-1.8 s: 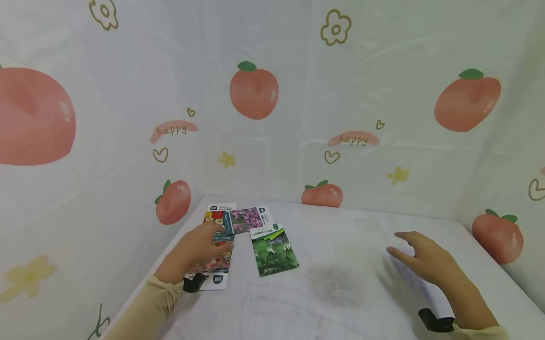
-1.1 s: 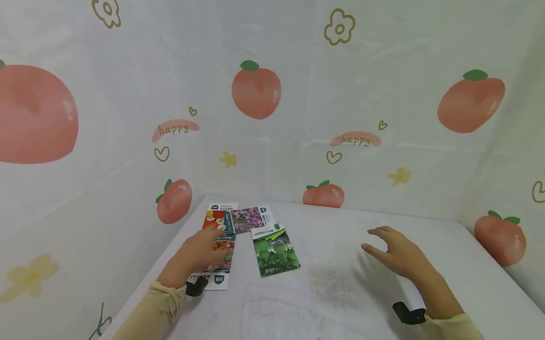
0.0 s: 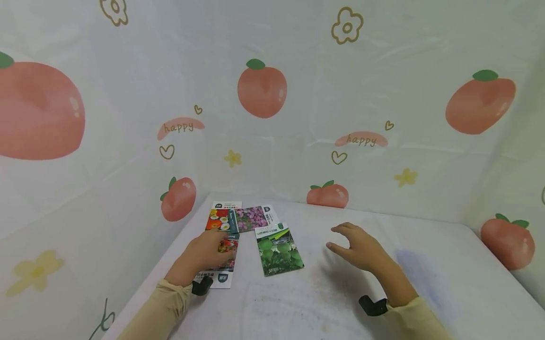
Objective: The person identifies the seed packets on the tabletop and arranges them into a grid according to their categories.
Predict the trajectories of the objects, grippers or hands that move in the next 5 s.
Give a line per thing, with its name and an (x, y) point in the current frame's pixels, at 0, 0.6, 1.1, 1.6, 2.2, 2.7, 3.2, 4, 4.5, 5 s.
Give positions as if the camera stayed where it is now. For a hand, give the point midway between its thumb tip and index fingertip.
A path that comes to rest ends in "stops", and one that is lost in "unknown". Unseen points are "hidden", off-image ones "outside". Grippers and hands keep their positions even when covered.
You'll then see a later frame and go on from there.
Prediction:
right hand: (329, 240) (304, 246) (282, 248) (268, 252) (263, 255) (263, 257) (262, 257) (264, 258) (267, 259) (268, 260)

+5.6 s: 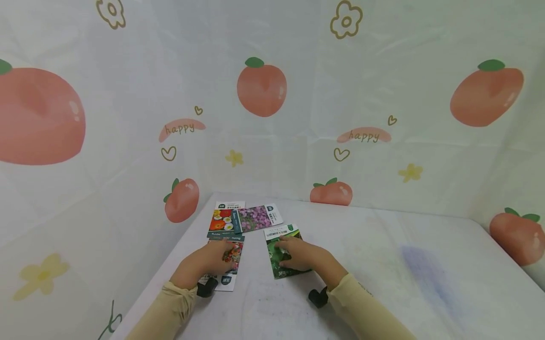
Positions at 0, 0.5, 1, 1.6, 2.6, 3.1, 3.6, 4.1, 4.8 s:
green vegetable seed packet: (288, 251) (288, 251) (288, 251) (289, 252) (295, 254) (298, 256) (303, 258) (307, 259) (312, 260)
left hand: (232, 259) (231, 260) (232, 260) (235, 261) (237, 261) (238, 262) (240, 261) stops

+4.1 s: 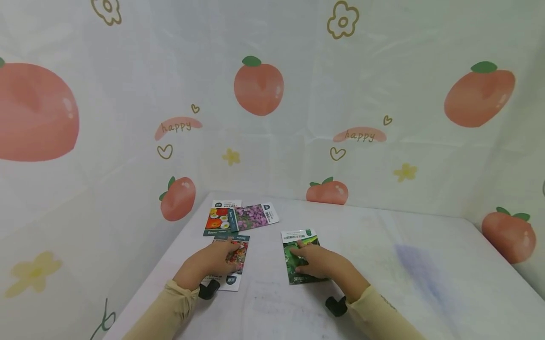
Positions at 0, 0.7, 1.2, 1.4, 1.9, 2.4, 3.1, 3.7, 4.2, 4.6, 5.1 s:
green vegetable seed packet: (303, 257) (308, 258) (311, 259) (312, 259) (315, 261) (322, 263) (334, 266) (345, 269) (355, 273) (363, 276) (370, 279)
right hand: (290, 264) (295, 266) (298, 266) (299, 267) (302, 267) (309, 269) (319, 271) (329, 274) (337, 278) (344, 281) (351, 284)

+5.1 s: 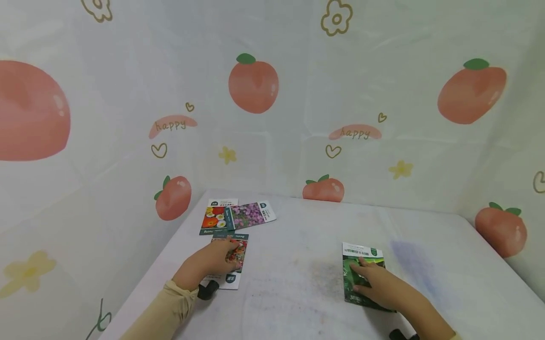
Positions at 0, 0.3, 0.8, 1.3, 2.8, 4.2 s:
multicolored mixed flower seed packet: (226, 261) (226, 261) (226, 260) (228, 261) (240, 264) (256, 266)
left hand: (235, 259) (236, 258) (236, 258) (238, 259) (251, 262) (269, 266)

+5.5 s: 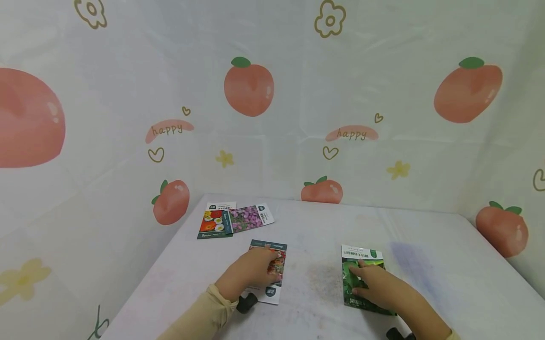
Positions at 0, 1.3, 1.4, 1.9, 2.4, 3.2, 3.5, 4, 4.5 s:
multicolored mixed flower seed packet: (264, 271) (283, 273) (285, 273) (294, 275) (300, 275) (309, 274) (313, 275) stops
left hand: (276, 270) (295, 273) (297, 274) (306, 275) (312, 276) (322, 278) (325, 277) stops

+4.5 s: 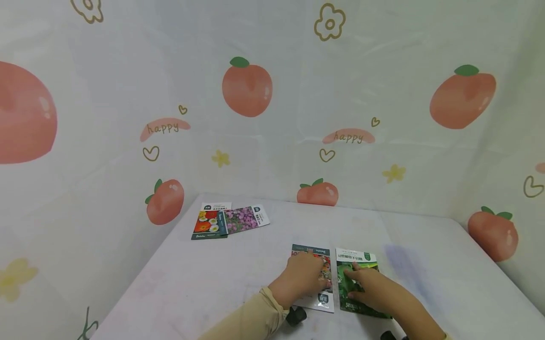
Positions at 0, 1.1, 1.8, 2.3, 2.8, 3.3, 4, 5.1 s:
purple flower seed packet: (244, 219) (244, 219) (244, 219) (244, 219) (243, 219) (243, 218) (245, 219) (255, 223)
left hand: (323, 278) (317, 268) (282, 240) (260, 227) (246, 222) (243, 227) (242, 227) (251, 231)

